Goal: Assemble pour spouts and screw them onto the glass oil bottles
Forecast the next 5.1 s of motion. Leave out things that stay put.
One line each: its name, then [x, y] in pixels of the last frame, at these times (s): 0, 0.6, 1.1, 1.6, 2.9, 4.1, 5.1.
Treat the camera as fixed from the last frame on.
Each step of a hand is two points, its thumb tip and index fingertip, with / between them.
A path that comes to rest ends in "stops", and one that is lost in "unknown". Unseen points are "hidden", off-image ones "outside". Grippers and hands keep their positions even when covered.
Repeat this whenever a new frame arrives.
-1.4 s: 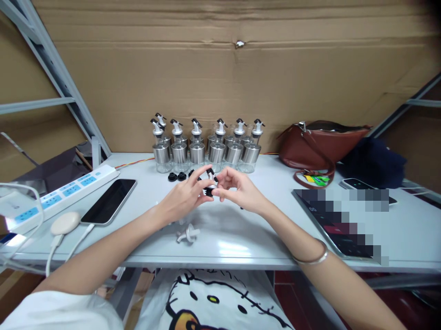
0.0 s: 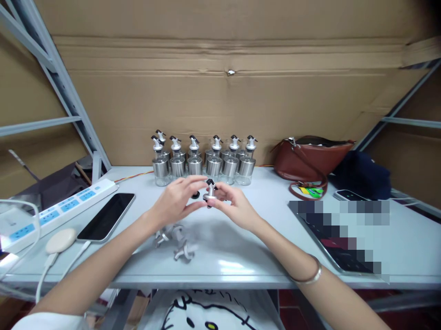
silver pour spout with black lever and stopper: [210, 192] [222, 181] [241, 167] [258, 163] [239, 190] [237, 194] [236, 200]
glass oil bottle with steel sleeve: hidden hidden [177, 118] [211, 151] [227, 234] [228, 234] [229, 239]
left hand: [205, 199]/[206, 186] [188, 141]/[190, 140] [182, 97]/[178, 90] [204, 69]/[202, 58] [243, 221]/[237, 193] [232, 221]/[235, 197] [236, 227]/[234, 207]
right hand: [207, 199]/[207, 193] [218, 186]/[218, 182] [237, 171]/[238, 158] [261, 168]/[282, 142] [255, 206]/[238, 190] [227, 221]/[240, 190] [256, 215]/[244, 203]

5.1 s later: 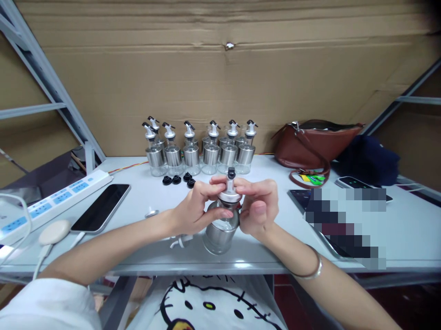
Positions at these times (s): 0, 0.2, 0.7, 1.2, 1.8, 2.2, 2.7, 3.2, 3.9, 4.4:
silver pour spout with black lever and stopper: [230, 189] [230, 192] [230, 195] [227, 195] [229, 193] [227, 184] outside [167, 80] [176, 111] hidden
glass oil bottle with steel sleeve: [221, 230] [221, 231] [221, 232] [220, 233] [219, 232] [217, 219] [152, 45] [171, 112] [177, 139] [176, 143]
left hand: [230, 217]/[228, 196] [229, 217]/[229, 196] [228, 217]/[231, 196] [227, 216]/[224, 197] [234, 220]/[225, 194] [237, 199]/[219, 180] [151, 4]/outside [177, 98]/[172, 79] [181, 125]/[176, 112] [182, 132]/[178, 125]
right hand: [252, 205]/[238, 192] [254, 206]/[238, 195] [250, 207]/[233, 201] [243, 205]/[229, 204] [238, 201]/[243, 180] [260, 194]/[256, 168] [247, 200]/[248, 175] [236, 200]/[234, 179] [225, 189]/[220, 186] [225, 188]/[219, 183]

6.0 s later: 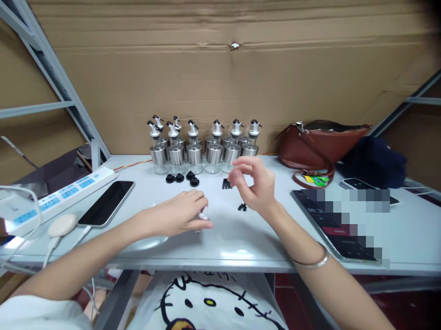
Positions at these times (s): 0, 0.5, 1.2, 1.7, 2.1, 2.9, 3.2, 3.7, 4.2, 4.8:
silver pour spout body: [203, 215] [212, 212] [215, 215] [213, 216] [212, 219] [210, 221] [209, 222] [210, 224] stops
small black spout tip cap: hidden hidden hidden [238, 205] [229, 200] [218, 210] [217, 213] [220, 214] stops
left hand: [212, 227]/[199, 219] [218, 195]/[215, 209] [222, 205]/[222, 227] [222, 215]/[221, 230] [223, 220]/[216, 233] [231, 236]/[211, 236] [230, 235]/[211, 238] [230, 247]/[220, 235] [234, 250]/[219, 238] [235, 248]/[227, 236]
right hand: [233, 171]/[231, 169] [213, 217]/[219, 201] [213, 204]/[220, 205] [241, 212]/[237, 210] [232, 203]/[233, 201] [217, 209]/[223, 209] [215, 211]/[219, 211] [222, 218]/[205, 218] [225, 219]/[211, 219] [223, 219]/[212, 220]

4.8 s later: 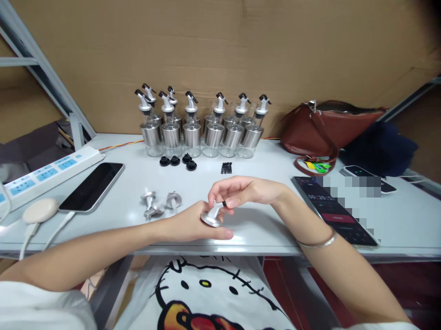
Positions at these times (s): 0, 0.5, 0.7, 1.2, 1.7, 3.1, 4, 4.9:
silver pour spout body: [213, 214] [221, 203] [225, 175] [223, 170] [222, 169] [216, 170] [214, 175] [213, 171]
black ribbed rubber stopper: [164, 161] [164, 161] [164, 162] [165, 162] [164, 163] [208, 171] [208, 174] [205, 175]
left hand: [236, 237]/[227, 224] [225, 206]/[200, 228] [185, 154]/[178, 166] [159, 157]/[159, 160] [162, 160]/[160, 164] [202, 178]/[201, 174] [201, 179]/[207, 174] [202, 182]/[213, 172]
right hand: [226, 208]/[213, 208] [224, 198]/[222, 192] [228, 170]/[225, 170] [227, 165]/[226, 164] [226, 163]/[226, 164] [218, 169]/[219, 167] [214, 181]/[222, 173] [207, 181]/[202, 170]

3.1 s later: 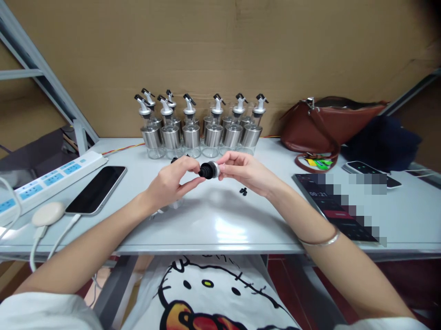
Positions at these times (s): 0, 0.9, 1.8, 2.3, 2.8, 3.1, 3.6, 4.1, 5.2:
silver pour spout body: [215, 170] [212, 175] [211, 171] [209, 168] [208, 187] [207, 194] [207, 195] [206, 168] [209, 172]
black ribbed rubber stopper: [207, 171] [206, 174] [203, 175] [207, 174] [206, 182] [206, 186] [206, 187] [205, 175] [205, 183]
left hand: [201, 178]/[200, 174] [200, 179]/[206, 174] [201, 182]/[212, 172] [205, 179]/[203, 160] [207, 192]/[205, 168] [206, 196]/[201, 174] [206, 196]/[193, 179] [203, 183]/[195, 169] [205, 183]/[215, 175]
right hand: [216, 169]/[217, 167] [213, 181]/[221, 173] [206, 180]/[201, 170] [208, 182]/[203, 171] [211, 195]/[204, 179] [212, 196]/[207, 184] [212, 197]/[209, 188] [207, 181]/[206, 169] [237, 163]/[234, 166]

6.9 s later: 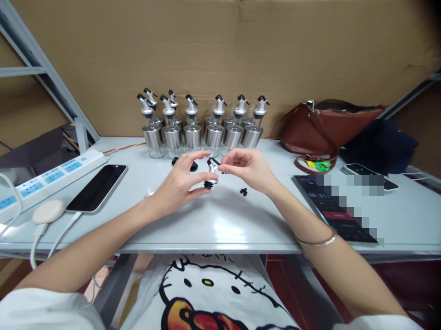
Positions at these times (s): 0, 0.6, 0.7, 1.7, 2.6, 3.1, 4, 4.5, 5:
silver pour spout body: [212, 171] [214, 174] [214, 175] [219, 181] [216, 172] [216, 173] [219, 179] [219, 183] [214, 174]
black ribbed rubber stopper: [209, 184] [210, 187] [210, 187] [213, 195] [210, 186] [210, 187] [212, 194] [212, 197] [209, 189]
black plastic spout lever: [215, 162] [217, 163] [217, 165] [221, 170] [219, 162] [219, 162] [223, 170] [224, 172] [216, 164]
left hand: [209, 187]/[216, 179] [212, 193]/[217, 181] [212, 192]/[216, 182] [214, 198]/[220, 187] [212, 190]/[218, 178] [210, 189]/[218, 178] [213, 195]/[222, 184] [214, 198]/[221, 189] [211, 189]/[217, 182]
right hand: [216, 169]/[223, 167] [219, 176]/[229, 172] [219, 178]/[228, 174] [227, 178]/[215, 183] [224, 168]/[212, 157] [225, 166]/[215, 161] [227, 173]/[215, 178] [227, 179]/[216, 183] [221, 171]/[213, 170]

